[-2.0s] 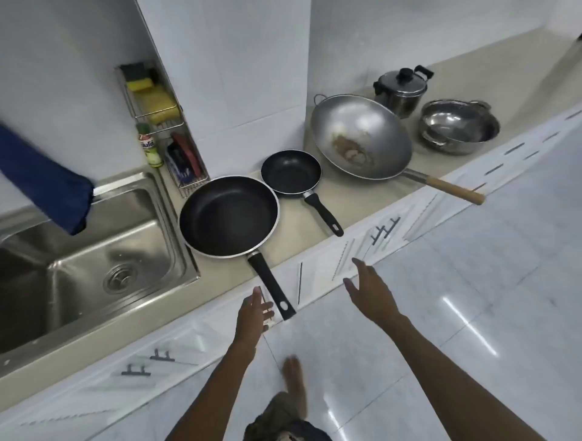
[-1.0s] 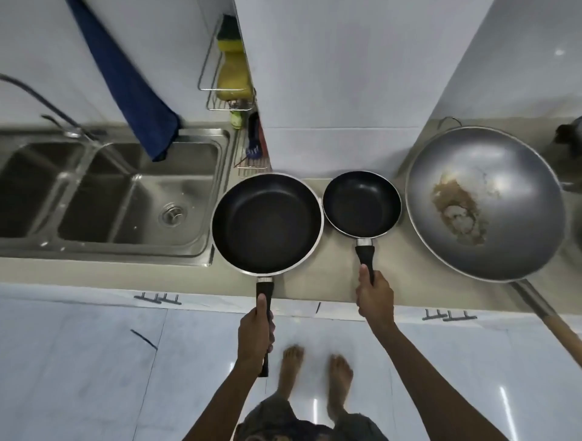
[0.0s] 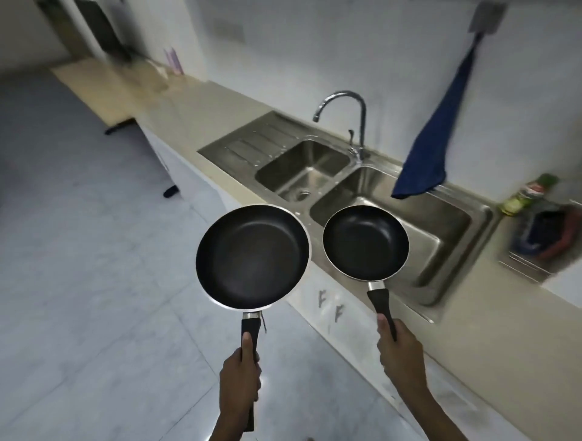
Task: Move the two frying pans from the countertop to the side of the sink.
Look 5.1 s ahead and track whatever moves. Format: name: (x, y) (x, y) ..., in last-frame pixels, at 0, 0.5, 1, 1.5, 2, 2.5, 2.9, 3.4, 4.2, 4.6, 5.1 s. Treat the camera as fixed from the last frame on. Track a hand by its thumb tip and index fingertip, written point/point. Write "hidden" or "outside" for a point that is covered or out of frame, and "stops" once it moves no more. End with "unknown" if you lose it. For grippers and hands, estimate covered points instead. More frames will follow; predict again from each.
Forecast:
large black frying pan: (254, 257) (149, 188) (113, 120) (112, 83) (146, 62) (167, 58) (168, 58) (170, 56) (169, 55) (167, 55) (153, 49)
small black frying pan: (366, 243) (242, 171) (192, 121) (180, 97) (196, 83) (205, 83) (207, 84) (214, 85) (219, 88) stops
left hand: (245, 334)/(259, 365) (161, 253)/(177, 274) (127, 178)/(141, 194) (118, 128)/(125, 142) (145, 98)/(144, 109) (164, 89)/(159, 99) (166, 91)/(160, 100) (170, 91)/(162, 98) (171, 89)/(165, 97) (170, 89)/(165, 98) (151, 93)/(146, 103)
right hand: (380, 316)/(381, 341) (260, 221)/(262, 237) (202, 152)/(203, 164) (178, 121)/(176, 132) (186, 101)/(183, 110) (190, 98)/(186, 105) (189, 98)/(185, 104) (195, 97)/(191, 104) (197, 95)/(194, 103) (191, 96)/(191, 102) (174, 102)/(176, 108)

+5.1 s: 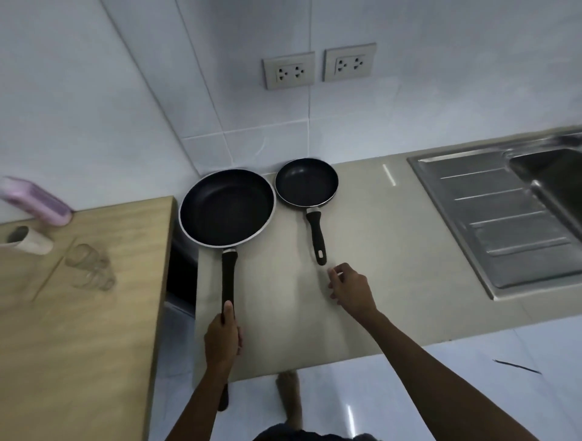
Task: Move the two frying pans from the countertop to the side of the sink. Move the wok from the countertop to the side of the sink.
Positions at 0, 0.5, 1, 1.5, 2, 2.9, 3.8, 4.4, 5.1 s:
left hand: (229, 303)/(241, 331) (446, 393)/(422, 401) outside outside outside outside outside outside outside
right hand: (332, 269)/(333, 276) (495, 388)/(486, 372) outside outside outside outside outside outside outside

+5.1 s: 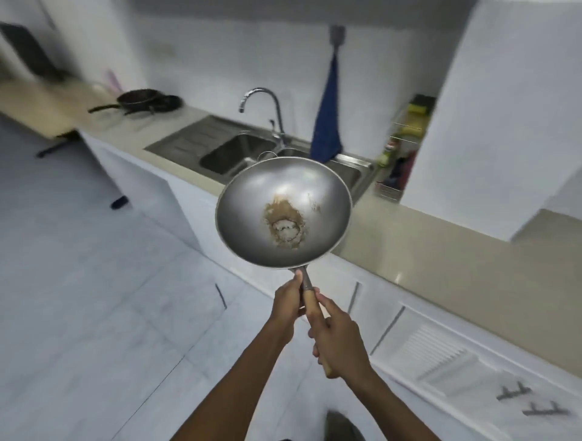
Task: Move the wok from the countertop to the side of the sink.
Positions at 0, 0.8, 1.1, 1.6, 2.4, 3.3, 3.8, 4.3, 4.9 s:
steel wok with wooden handle: (284, 213) (113, 153) (90, 143) (139, 106) (155, 97) (158, 95) (161, 96) (159, 95) (150, 90)
left hand: (299, 272)/(318, 291) (136, 182)/(154, 188) (115, 166)/(131, 172) (134, 124)/(144, 134) (141, 116)/(138, 123) (142, 125)/(140, 127) (141, 126)/(142, 130) (136, 126)/(139, 132) (123, 131)/(124, 135)
right hand: (311, 296)/(308, 289) (139, 177)/(143, 181) (113, 161)/(119, 165) (125, 124)/(129, 125) (123, 115)/(130, 115) (123, 118)/(132, 120) (129, 126)/(138, 126) (126, 126)/(135, 128) (115, 134)/(124, 135)

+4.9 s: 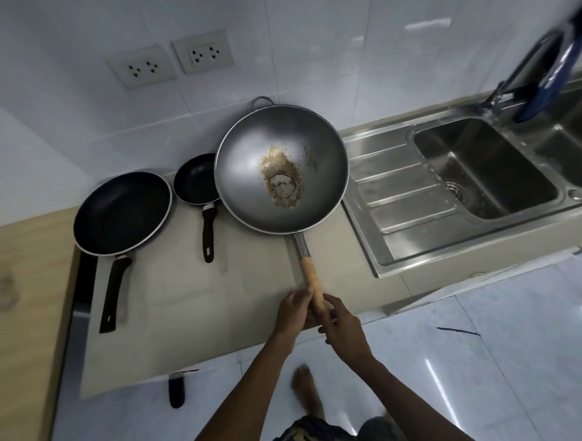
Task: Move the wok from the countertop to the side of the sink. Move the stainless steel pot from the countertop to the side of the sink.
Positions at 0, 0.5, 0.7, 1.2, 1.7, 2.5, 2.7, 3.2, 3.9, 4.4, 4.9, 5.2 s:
left hand: (310, 290)/(315, 295) (366, 366)/(359, 367) (478, 388)/(443, 363) outside outside outside outside outside outside outside outside outside
right hand: (319, 310)/(321, 295) (402, 380)/(396, 355) (491, 417)/(480, 387) outside outside outside outside outside outside outside outside outside

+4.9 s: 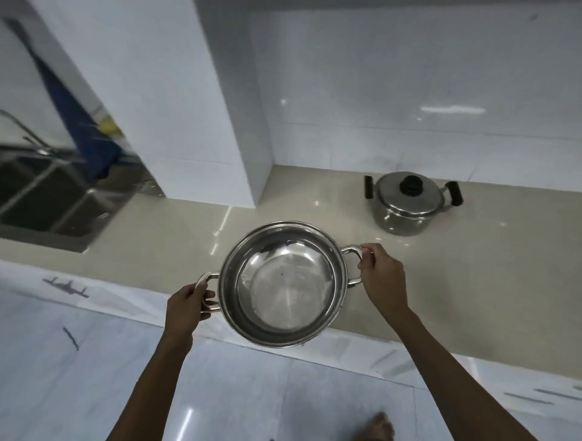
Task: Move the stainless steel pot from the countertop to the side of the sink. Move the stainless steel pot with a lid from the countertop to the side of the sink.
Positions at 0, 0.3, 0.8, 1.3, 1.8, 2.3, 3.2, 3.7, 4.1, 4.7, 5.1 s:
shallow steel pot with two loop handles: (283, 284) (146, 314) outside outside outside outside outside stops
left hand: (203, 284)/(210, 290) (35, 337)/(52, 344) outside outside outside outside outside outside outside outside outside
right hand: (367, 252)/(361, 251) (221, 262)/(217, 263) (13, 261)/(14, 266) outside outside outside outside outside outside outside outside

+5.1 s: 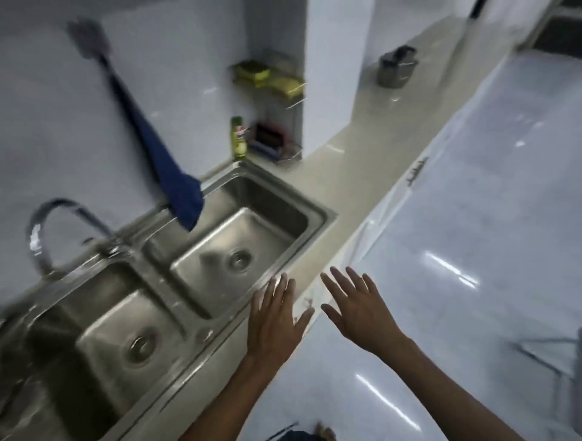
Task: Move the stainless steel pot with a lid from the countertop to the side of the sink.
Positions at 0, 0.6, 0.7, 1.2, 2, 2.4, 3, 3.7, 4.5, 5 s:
lidded steel pot with black handles: (397, 68) (397, 68) (397, 68) (397, 68) (397, 68) (397, 68) (396, 62) (419, 81) (464, 207) (409, 331)
left hand: (312, 307)/(292, 282) (453, 203)/(432, 186) (458, 182)/(438, 166) (465, 115)/(443, 114) (419, 69)/(401, 78) (396, 58)/(383, 67) (390, 60)/(393, 58) (429, 81)/(428, 79) (524, 229)/(515, 227) (500, 414)/(475, 394)
right hand: (324, 304)/(325, 276) (460, 208)/(461, 200) (469, 185)/(468, 180) (478, 125)/(477, 120) (450, 62)/(447, 59) (422, 43)/(419, 41) (406, 45)/(401, 48) (420, 56)/(413, 59) (435, 163)/(434, 166) (365, 259)/(356, 269)

